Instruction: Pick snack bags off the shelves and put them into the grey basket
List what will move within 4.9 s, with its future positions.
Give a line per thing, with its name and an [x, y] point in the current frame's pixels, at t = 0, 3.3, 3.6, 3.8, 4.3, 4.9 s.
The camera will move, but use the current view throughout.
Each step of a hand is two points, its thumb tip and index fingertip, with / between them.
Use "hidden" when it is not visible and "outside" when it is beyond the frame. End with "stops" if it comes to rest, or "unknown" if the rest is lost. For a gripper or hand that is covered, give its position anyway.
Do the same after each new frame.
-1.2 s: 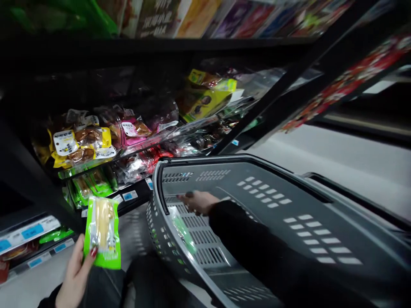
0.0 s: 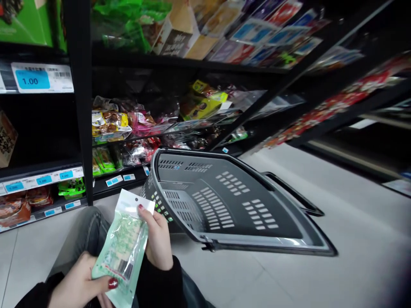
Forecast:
green snack packet: hidden [105, 160] [117, 184] [121, 230] [138, 234] [139, 234]
left hand: [119, 277]/[117, 291] [114, 156]/[112, 158] [112, 190]/[114, 189] [103, 252]/[103, 245] [139, 275]/[145, 270] [134, 256]/[132, 273]
right hand: [138, 204]/[134, 212] [172, 208]/[166, 201] [156, 215]/[147, 213] [142, 214]/[140, 207] unknown

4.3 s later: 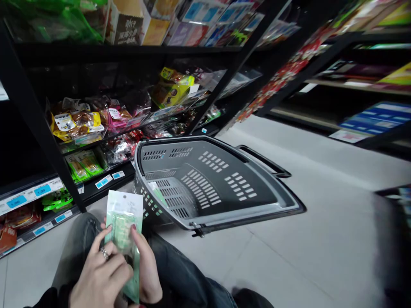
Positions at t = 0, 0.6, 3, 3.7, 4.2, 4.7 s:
green snack packet: [124, 240] [124, 239] [133, 244] [136, 239] [106, 240] [95, 234]
green snack packet: hidden hidden hidden [124, 236] [106, 241] [95, 237]
left hand: [128, 285]/[133, 278] [123, 264]/[124, 283] unknown

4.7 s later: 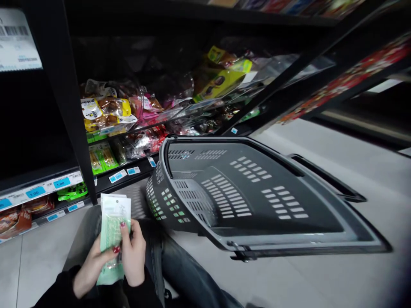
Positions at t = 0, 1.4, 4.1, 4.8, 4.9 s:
green snack packet: hidden [124, 180] hidden [102, 240] [102, 241]
green snack packet: hidden hidden [129, 183] [135, 251] [136, 253]
right hand: [122, 222]/[120, 223] [126, 180]/[125, 173] [127, 186]/[127, 176] [141, 261]/[134, 234] [143, 263]/[135, 235]

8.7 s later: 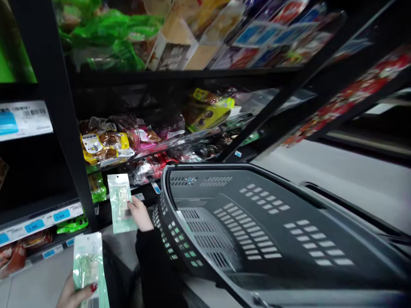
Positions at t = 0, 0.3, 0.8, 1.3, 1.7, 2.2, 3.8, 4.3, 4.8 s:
green snack packet: [89, 270] [95, 294] [100, 297] [101, 301] [104, 303] [102, 300] hidden hidden hidden
green snack packet: [121, 203] [134, 266] [143, 300] [146, 306] [146, 305] [145, 296] [94, 283] [90, 277] [87, 271]
green snack packet: hidden [96, 187] [96, 187] [96, 187] [96, 187] [96, 187] [96, 187] [101, 182] [113, 189]
left hand: [92, 280]/[93, 265] [100, 289]/[96, 263] [107, 294]/[105, 268] [109, 298]/[107, 274] [112, 300]/[110, 273] [110, 291]/[107, 267] [93, 286]/[89, 271] unknown
right hand: [127, 200]/[124, 201] [143, 261]/[140, 269] [157, 300]/outside [161, 307]/outside [158, 295]/[150, 297] [158, 288]/[152, 294] [102, 189]/[104, 188] [92, 183]/[96, 179] [116, 188]/[115, 186]

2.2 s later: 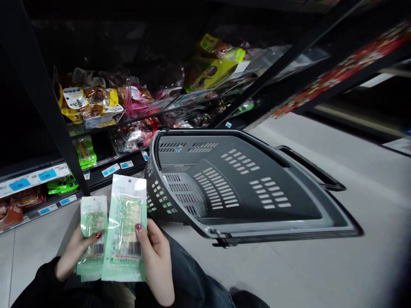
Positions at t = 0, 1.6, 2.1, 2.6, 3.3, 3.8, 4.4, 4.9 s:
green snack packet: [126, 228] [86, 227] [83, 223] [79, 219] [91, 238] [92, 239] hidden hidden
green snack packet: [85, 151] [85, 151] [91, 148] [102, 152] [129, 218] [131, 219] [101, 234] [86, 230]
left hand: [99, 230]/[97, 215] [85, 228]/[82, 219] unknown
right hand: [136, 222]/[132, 227] [92, 154]/[94, 153] [82, 150]/[86, 146] [105, 151]/[105, 151] [133, 223]/[130, 214] [134, 221]/[132, 214] [105, 232]/[103, 229] [100, 232]/[97, 226]

